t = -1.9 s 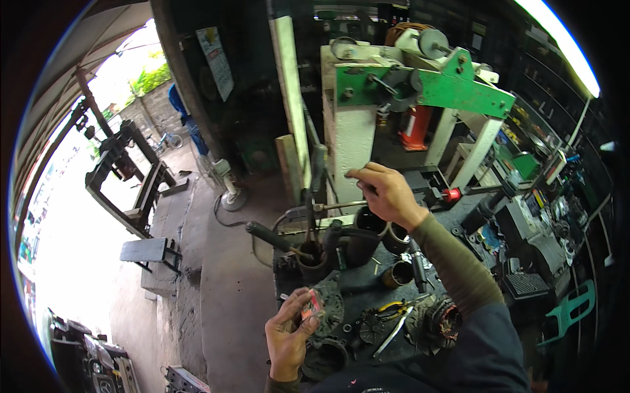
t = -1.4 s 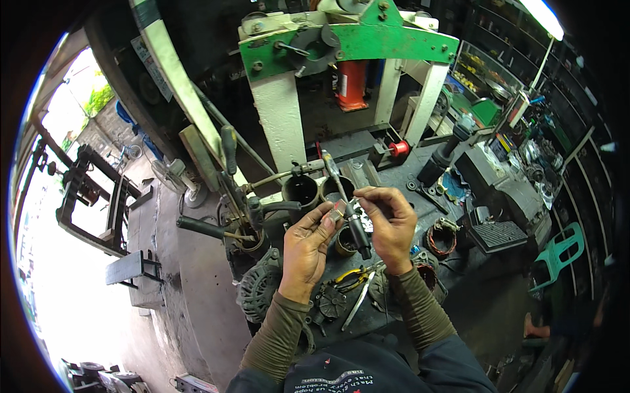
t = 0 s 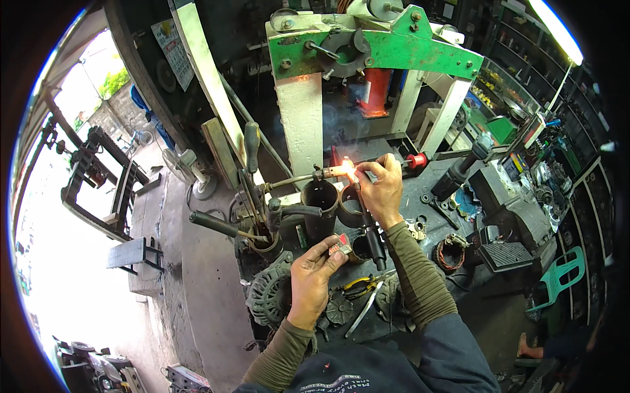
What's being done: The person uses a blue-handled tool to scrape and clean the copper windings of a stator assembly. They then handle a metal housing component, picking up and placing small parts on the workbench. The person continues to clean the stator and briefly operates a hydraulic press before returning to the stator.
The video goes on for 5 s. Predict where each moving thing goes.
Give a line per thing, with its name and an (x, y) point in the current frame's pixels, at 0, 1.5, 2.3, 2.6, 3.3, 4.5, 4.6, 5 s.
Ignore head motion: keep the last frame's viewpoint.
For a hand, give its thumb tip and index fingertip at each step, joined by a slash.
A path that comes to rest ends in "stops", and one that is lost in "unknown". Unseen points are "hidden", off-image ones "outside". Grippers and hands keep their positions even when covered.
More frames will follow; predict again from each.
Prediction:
small red matchbox: (342, 245) hidden hidden hidden (206, 299) hidden hidden hidden
large soldering iron with dark handle: (371, 234) (371, 234) (371, 234) (371, 234) (372, 228) (354, 228) stops
left hand: (337, 251)/(338, 239) (273, 180)/(268, 181) (279, 180)/(275, 169) (289, 162)/(277, 151) (232, 297)/(230, 288) (259, 165)/(255, 165) (268, 160)/(263, 160) (270, 177)/(267, 171)
right hand: (357, 173)/(361, 168) (355, 177)/(360, 174) (477, 300)/(484, 294) (465, 320)/(471, 318) (384, 240)/(374, 242) (360, 330)/(354, 330) (363, 328)/(356, 329) (381, 322)/(374, 321)

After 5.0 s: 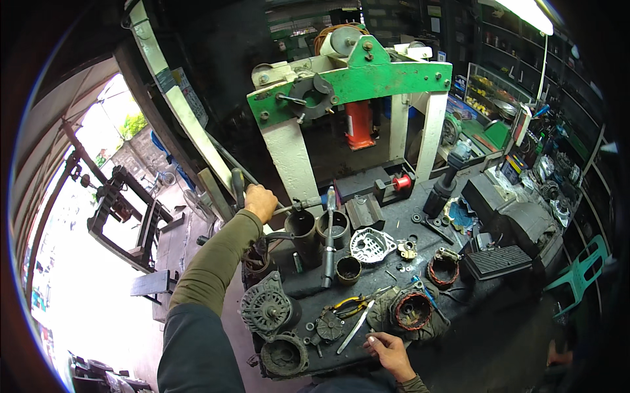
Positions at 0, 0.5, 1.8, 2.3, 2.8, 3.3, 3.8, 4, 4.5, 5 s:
small red matchbox: hidden hidden (377, 341) (371, 336) (367, 332) stops
left hand: (267, 212)/(264, 206) (265, 211)/(261, 210) (368, 319)/(367, 328) (359, 330)/(361, 325) (362, 327)/(361, 316) (353, 343)/(356, 330) outside outside (396, 367)/(392, 360) (365, 370)/(364, 371)
right hand: (369, 338)/(364, 338) (376, 340)/(371, 340) (392, 370)/(389, 367) (386, 386)/(386, 385) outside outside outside outside (450, 391)/(451, 391) (456, 364)/(456, 363)

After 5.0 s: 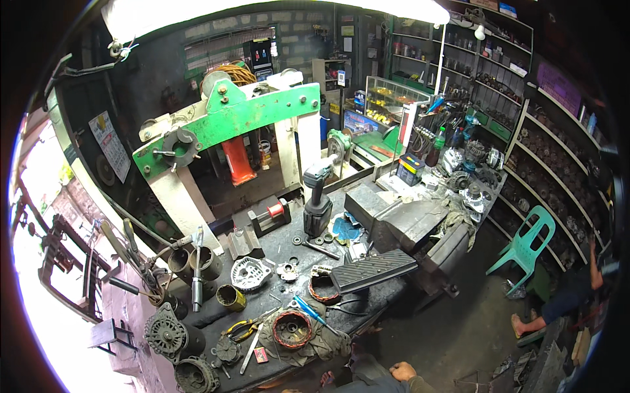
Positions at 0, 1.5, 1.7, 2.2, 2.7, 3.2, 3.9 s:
left hand: (300, 389)/(299, 390) (308, 351)/(273, 318) (307, 352)/(274, 319) (305, 351)/(271, 320) (302, 344)/(271, 316) (299, 340)/(259, 332) outside
right hand: (389, 371)/(391, 369) (309, 328)/(313, 322) (304, 328)/(310, 329) (308, 319)/(308, 326) (307, 323)/(308, 309) (325, 335)/(320, 331) outside

